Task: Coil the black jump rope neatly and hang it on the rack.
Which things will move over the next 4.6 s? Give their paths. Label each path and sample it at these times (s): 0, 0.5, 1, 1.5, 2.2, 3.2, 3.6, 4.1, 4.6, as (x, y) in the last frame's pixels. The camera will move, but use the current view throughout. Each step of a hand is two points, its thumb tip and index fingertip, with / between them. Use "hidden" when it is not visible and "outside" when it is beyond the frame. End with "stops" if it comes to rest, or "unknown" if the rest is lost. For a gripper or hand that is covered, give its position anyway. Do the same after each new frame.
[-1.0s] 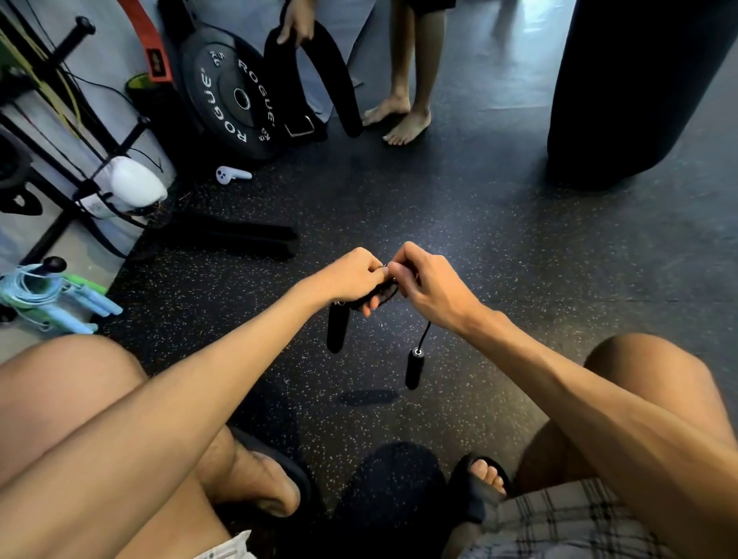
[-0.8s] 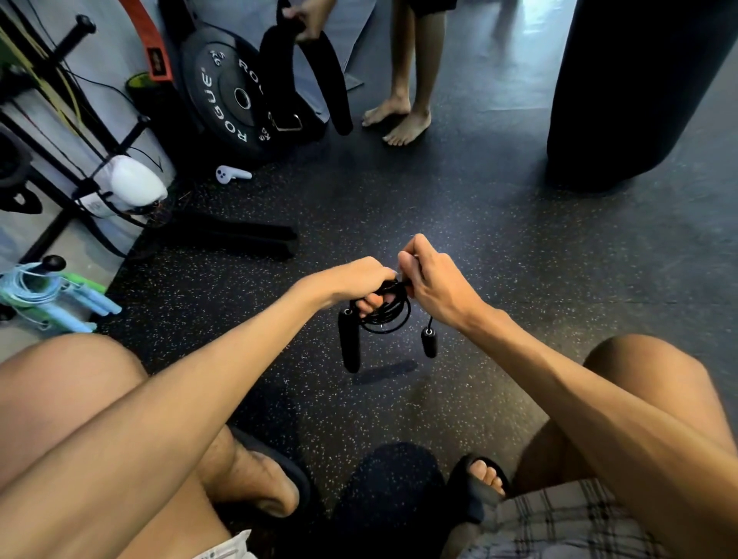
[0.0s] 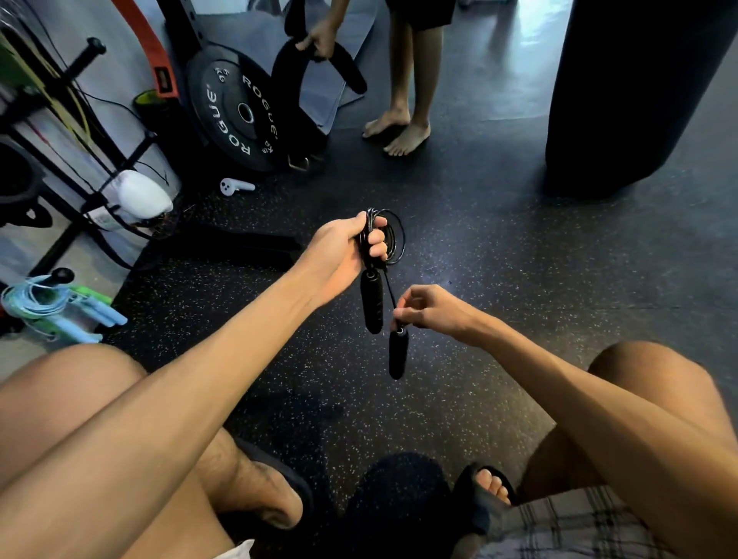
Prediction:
black jump rope: (381, 254) (372, 251) (397, 270) (383, 267) (276, 288) (112, 312) (116, 302) (59, 271) (54, 289)
left hand: (365, 217)/(385, 226) (375, 232)/(374, 246) (402, 281)/(397, 290) (370, 249)/(358, 239) (247, 278)/(258, 296) (85, 320)/(101, 327) (102, 304)/(107, 313) (47, 279)/(41, 284) (42, 298)/(37, 305)
right hand: (395, 312)/(398, 314) (394, 271)/(381, 298) (409, 246)/(410, 284) (398, 235)/(403, 267) (287, 255)/(292, 286) (104, 302)/(121, 308) (112, 288)/(130, 296) (63, 256)/(70, 254) (91, 279)/(53, 266)

